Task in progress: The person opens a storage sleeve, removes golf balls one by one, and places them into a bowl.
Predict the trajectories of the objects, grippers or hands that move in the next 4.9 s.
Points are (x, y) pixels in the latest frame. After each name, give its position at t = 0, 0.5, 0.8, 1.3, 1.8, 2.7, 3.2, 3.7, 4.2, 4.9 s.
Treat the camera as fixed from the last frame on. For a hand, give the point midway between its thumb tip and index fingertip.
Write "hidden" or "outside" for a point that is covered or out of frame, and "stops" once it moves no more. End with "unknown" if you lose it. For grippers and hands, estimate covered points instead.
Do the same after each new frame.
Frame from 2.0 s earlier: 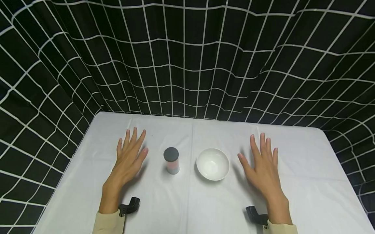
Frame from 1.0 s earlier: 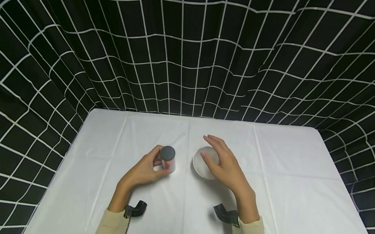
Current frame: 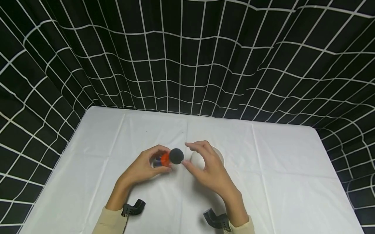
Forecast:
blue golf ball: (158, 161) (152, 159) (150, 159) (148, 159) (148, 161) hidden hidden hidden hidden (148, 163)
left hand: (181, 158) (178, 157) (176, 155) (175, 156) stops
right hand: (192, 151) (186, 154) (185, 154) (185, 158) (185, 161) (184, 159) (185, 157) (186, 159) stops

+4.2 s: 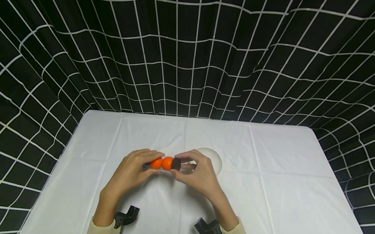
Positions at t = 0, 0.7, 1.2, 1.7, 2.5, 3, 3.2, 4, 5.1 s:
clear plastic storage tube: (159, 163) (159, 164) (154, 159) (146, 155) (148, 157) stops
dark gray tube cap: (176, 164) (178, 164) (179, 157) (165, 170) (167, 174) stops
orange golf ball: (168, 164) (168, 165) (163, 158) (155, 152) (157, 154) (160, 156) (160, 155) (163, 157) (173, 156)
orange golf ball: (156, 163) (156, 164) (151, 159) (143, 156) (145, 157) (147, 157) (147, 157) (148, 157) (157, 155)
blue golf ball: hidden (146, 166) (141, 162) (133, 159) (135, 161) (136, 160) (135, 160) (137, 161) hidden
left hand: (173, 160) (172, 161) (167, 157) (161, 152) (162, 153) (164, 155) (164, 154) (166, 155) (167, 153)
right hand: (184, 160) (185, 161) (186, 154) (174, 165) (178, 169) (174, 167) (175, 162) (179, 154) (183, 153)

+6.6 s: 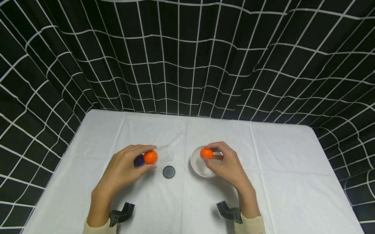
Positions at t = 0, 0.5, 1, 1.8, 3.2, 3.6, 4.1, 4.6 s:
orange golf ball: (206, 154) (204, 157) (202, 164) stops
orange golf ball: (151, 157) (150, 156) (149, 155) (153, 155) (180, 153) (188, 151) (204, 149) (204, 152)
blue golf ball: (139, 161) (138, 159) (137, 157) (141, 152) (150, 154) (140, 156) stops
right hand: (212, 152) (209, 155) (207, 149) (185, 152) (189, 150) (196, 148) (209, 147) (210, 149)

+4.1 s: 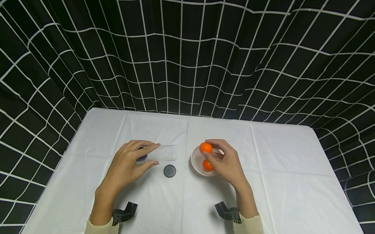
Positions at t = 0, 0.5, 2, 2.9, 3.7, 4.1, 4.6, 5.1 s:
clear plastic storage tube: (156, 153) (157, 154) (166, 156) (169, 157) (166, 157) (164, 156) (162, 152) (157, 152)
orange golf ball: (206, 149) (206, 151) (210, 157) (210, 157) (210, 157) (210, 157) (210, 157) hidden
blue golf ball: (142, 155) (143, 155) (152, 157) (153, 153) (184, 159) (190, 157) (198, 154) (198, 156)
left hand: (169, 151) (171, 151) (179, 153) (181, 157) (179, 155) (177, 152) (172, 149) (170, 149)
right hand: (210, 146) (211, 149) (206, 153) (195, 157) (194, 157) (199, 155) (205, 152) (204, 153)

